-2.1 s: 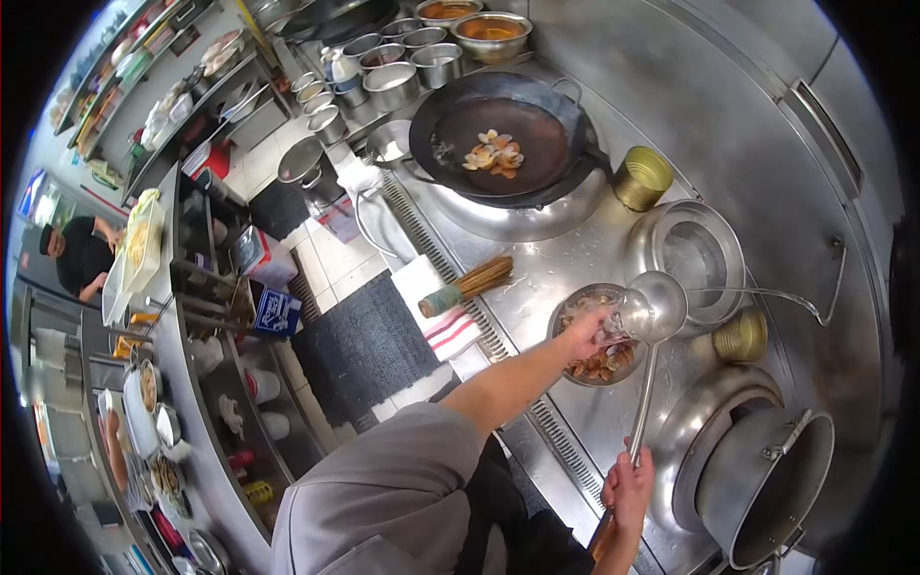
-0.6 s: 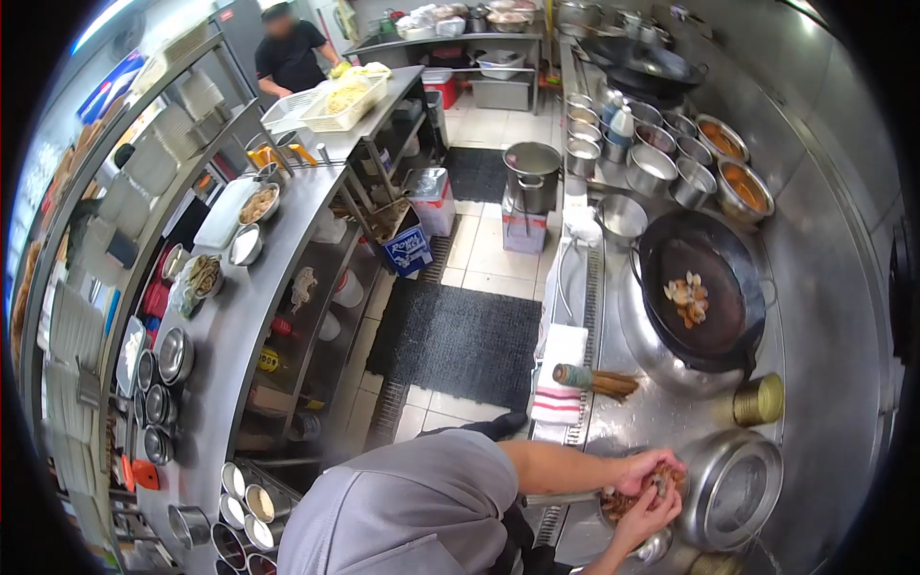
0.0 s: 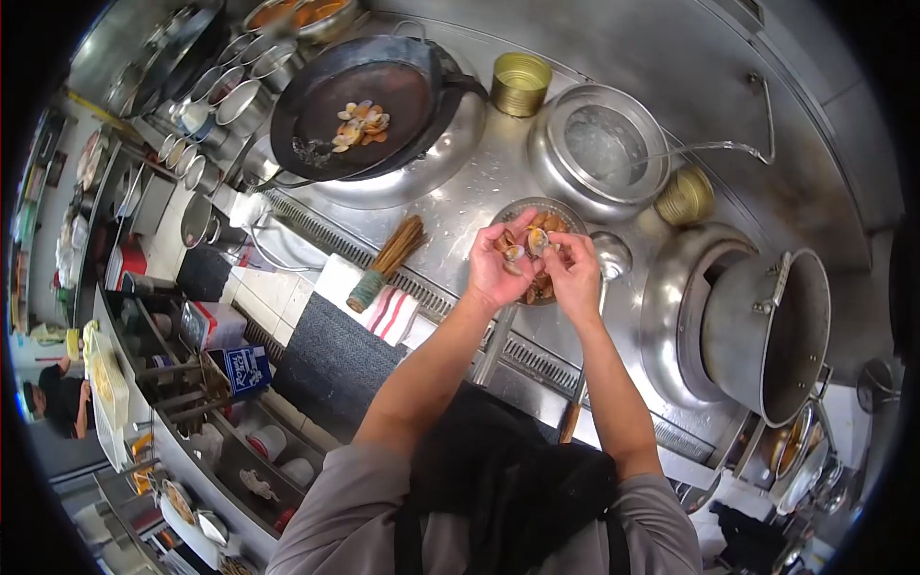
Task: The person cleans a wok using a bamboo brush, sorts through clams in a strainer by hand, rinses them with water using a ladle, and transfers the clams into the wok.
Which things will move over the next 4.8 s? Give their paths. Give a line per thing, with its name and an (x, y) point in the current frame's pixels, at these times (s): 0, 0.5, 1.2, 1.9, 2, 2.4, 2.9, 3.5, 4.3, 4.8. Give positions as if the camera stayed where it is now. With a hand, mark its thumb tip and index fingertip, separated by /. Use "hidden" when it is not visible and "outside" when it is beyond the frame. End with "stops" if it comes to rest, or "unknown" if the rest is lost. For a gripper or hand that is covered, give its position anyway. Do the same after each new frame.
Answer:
long steel ladle with wooden grip: (602, 295) (602, 295) (602, 295) (602, 295) (602, 295) (631, 331) (638, 230) (630, 217) (616, 279) (646, 287)
handful of clams: (523, 246) (539, 249) (546, 248) (530, 257) (525, 257) (523, 256) (505, 263) (494, 262) (554, 246) (454, 134)
left hand: (500, 223)/(535, 211) (514, 226)/(552, 219) (519, 223)/(553, 215) (522, 230)/(533, 228) (518, 230)/(525, 229) (529, 235)/(529, 240) (526, 251)/(525, 251) (502, 237)/(520, 252) (548, 216)/(556, 230) (432, 98)/(446, 117)
right hand: (548, 251)/(552, 238) (564, 257)/(569, 241) (587, 237)/(587, 227) (595, 328)/(615, 314) (582, 361)/(604, 345) (611, 377)/(625, 368) (630, 240)/(630, 245) (635, 227)/(620, 237) (619, 367)/(625, 355) (617, 361)/(633, 351)

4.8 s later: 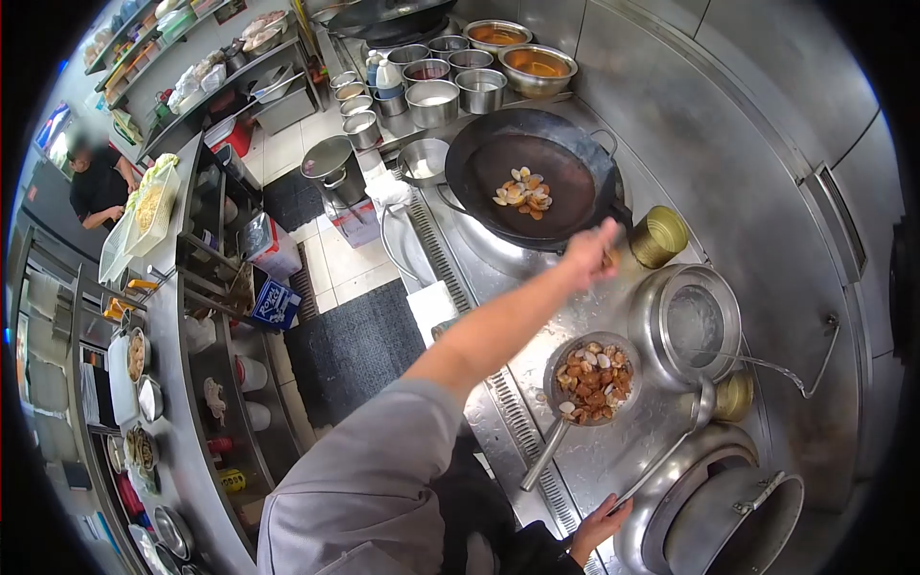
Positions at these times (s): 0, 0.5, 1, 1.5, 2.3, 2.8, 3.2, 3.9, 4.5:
long steel ladle with wooden grip: (668, 453) (642, 463) (611, 472) (615, 467) stops
handful of clams: (608, 260) (521, 177) hidden hidden hidden hidden hidden hidden hidden
left hand: (611, 223)/(609, 242) (563, 186)/(548, 172) (541, 398)/(539, 387) (529, 394)/(532, 385) (592, 418)/(612, 383) (583, 406)/(606, 387) (584, 398)/(603, 381) (600, 353)/(611, 357) (607, 357)/(631, 357)
right hand: (614, 498)/(628, 497) (596, 495)/(611, 496) (571, 502)/(590, 502) (574, 498)/(594, 478) (553, 456)/(567, 439) (521, 421)/(532, 415) (513, 424)/(515, 428) (605, 472)/(621, 464) (579, 494)/(601, 489)

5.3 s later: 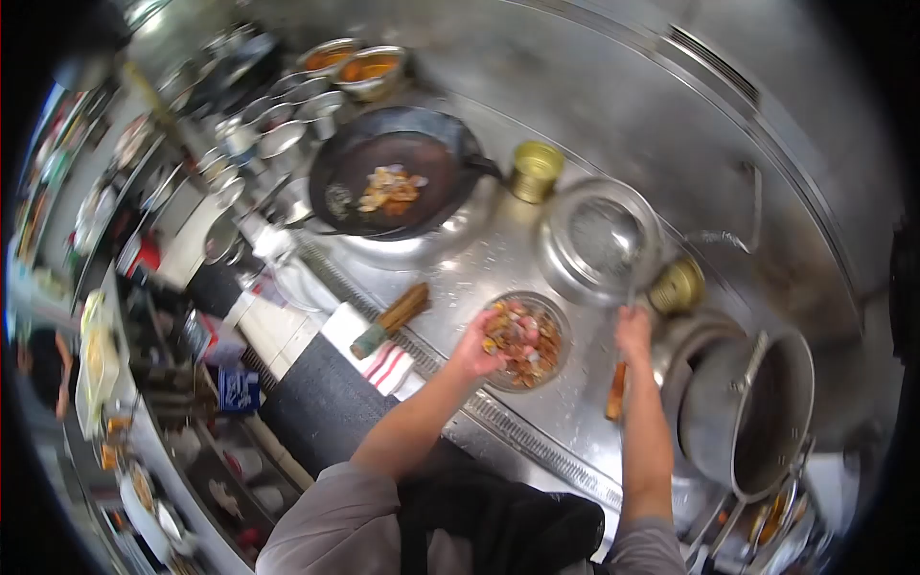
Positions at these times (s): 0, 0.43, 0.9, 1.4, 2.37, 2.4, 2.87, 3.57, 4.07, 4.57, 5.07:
long steel ladle with wooden grip: (632, 295) (629, 293) (600, 342) (615, 351) hidden hidden hidden hidden hidden hidden hidden
handful of clams: (507, 332) (507, 328) (534, 318) (507, 285) hidden hidden hidden hidden hidden hidden hidden
left hand: (497, 309)/(520, 307) (502, 306)/(518, 310) (533, 296)/(540, 303) (503, 267)/(518, 266) (306, 311)/(305, 318) (297, 322)/(297, 330) (247, 399)/(253, 410) (190, 365)/(194, 372) (180, 368)/(180, 371) (147, 273)/(148, 275) (144, 240)/(143, 240)
right hand: (623, 310)/(626, 315) (639, 309)/(626, 316) (604, 389)/(601, 385) (590, 413)/(608, 399) (543, 360)/(563, 354) (541, 359)/(561, 353) (423, 329)/(445, 326) (206, 219)/(212, 211) (145, 230)/(145, 228) (155, 213)/(157, 212) (162, 157)/(165, 156)

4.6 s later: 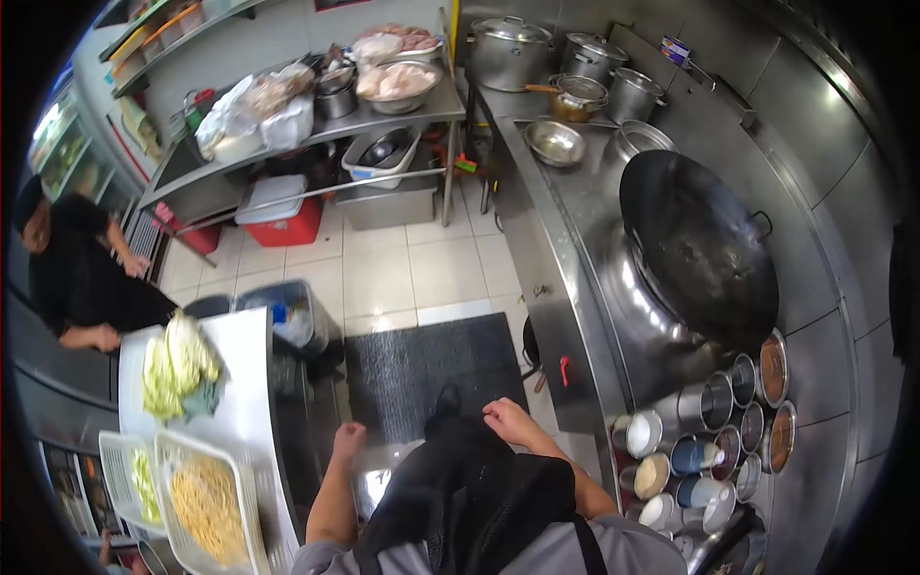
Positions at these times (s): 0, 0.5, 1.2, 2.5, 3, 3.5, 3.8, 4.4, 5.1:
wide-rimmed steel water pot: (644, 142) (644, 142) (644, 142) (644, 142) (648, 144) (657, 127) (651, 109) (602, 115) (588, 125)
left hand: (364, 429)/(363, 431) (364, 322)/(362, 324) (580, 124)/(580, 124) (633, 127)/(642, 117) (629, 125)/(630, 121) (638, 104)/(639, 102) (632, 83)/(633, 80) (583, 79)/(583, 75) (574, 87)/(573, 81)
right hand: (488, 418)/(487, 412) (524, 248)/(527, 247) (570, 177)/(573, 179) (654, 148)/(661, 146) (665, 166)/(666, 172) (671, 146)/(668, 151) (666, 130)/(662, 136) (619, 146)/(613, 153) (606, 161)/(604, 170)

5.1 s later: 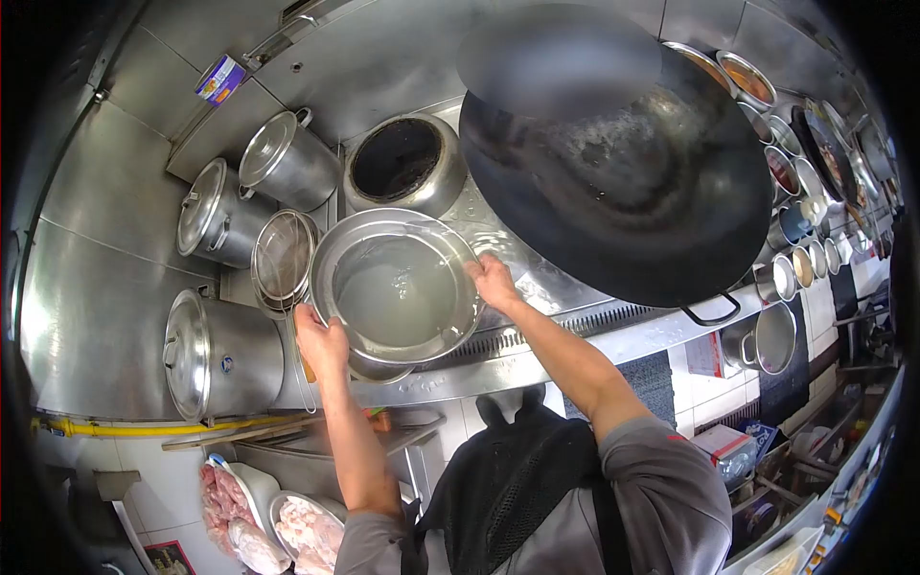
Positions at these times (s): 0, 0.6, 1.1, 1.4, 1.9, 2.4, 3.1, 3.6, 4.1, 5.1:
wide-rimmed steel water pot: (395, 287) (385, 271) (393, 246) (378, 230) (365, 173) (387, 150) (392, 158) stops
steel swivel faucet spout: (280, 32) (280, 32) (280, 32) (280, 32) (280, 32) hidden hidden (280, 54) (258, 68) hidden
left hand: (329, 319)/(317, 321) (331, 288)/(316, 283) (364, 241)/(347, 229) (407, 216)/(401, 199) (365, 182)/(364, 158) (330, 151)/(332, 141) (303, 18)/(314, 14) (277, 45)/(287, 46) (241, 71)/(250, 70) (273, 20)/(282, 26)
right hand: (469, 265)/(477, 267) (449, 257)/(456, 257) (438, 263)/(444, 262) (427, 261)/(431, 263) (414, 214)/(414, 218) (427, 161)/(435, 160) (462, 315)/(472, 319) (453, 316)/(463, 320) (447, 316)/(457, 318) (555, 395)/(560, 395)

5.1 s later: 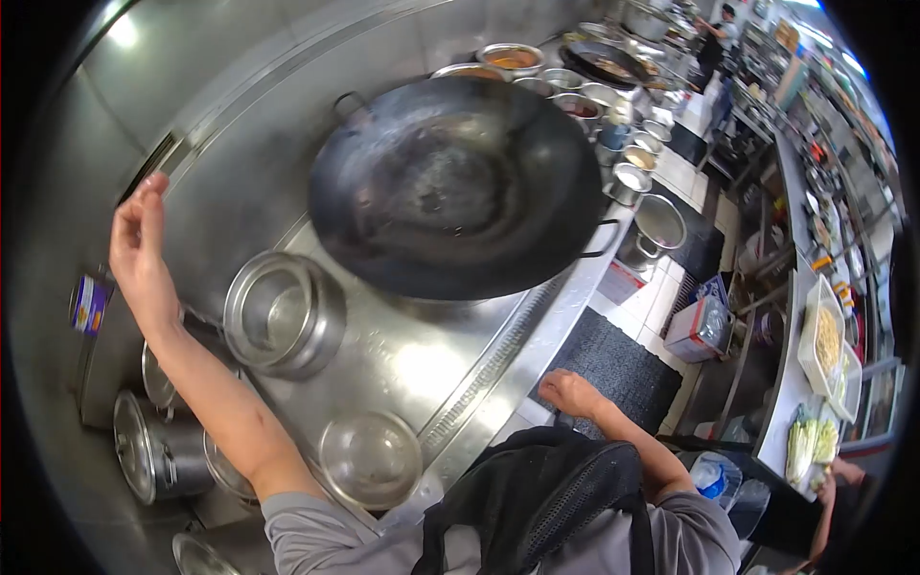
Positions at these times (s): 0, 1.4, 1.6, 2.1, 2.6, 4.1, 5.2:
left hand: (150, 197)/(158, 202) (787, 230)/(787, 227) (782, 242)/(782, 239) (757, 191)/(756, 188) (728, 130)/(725, 127) (670, 58)/(668, 55) (643, 58)/(637, 58)
right hand: (542, 392)/(546, 389) (773, 309)/(770, 312) (775, 306)/(772, 309) (770, 256)/(768, 259) (750, 169)/(749, 170) (671, 75)/(669, 76) (666, 65)/(664, 60)

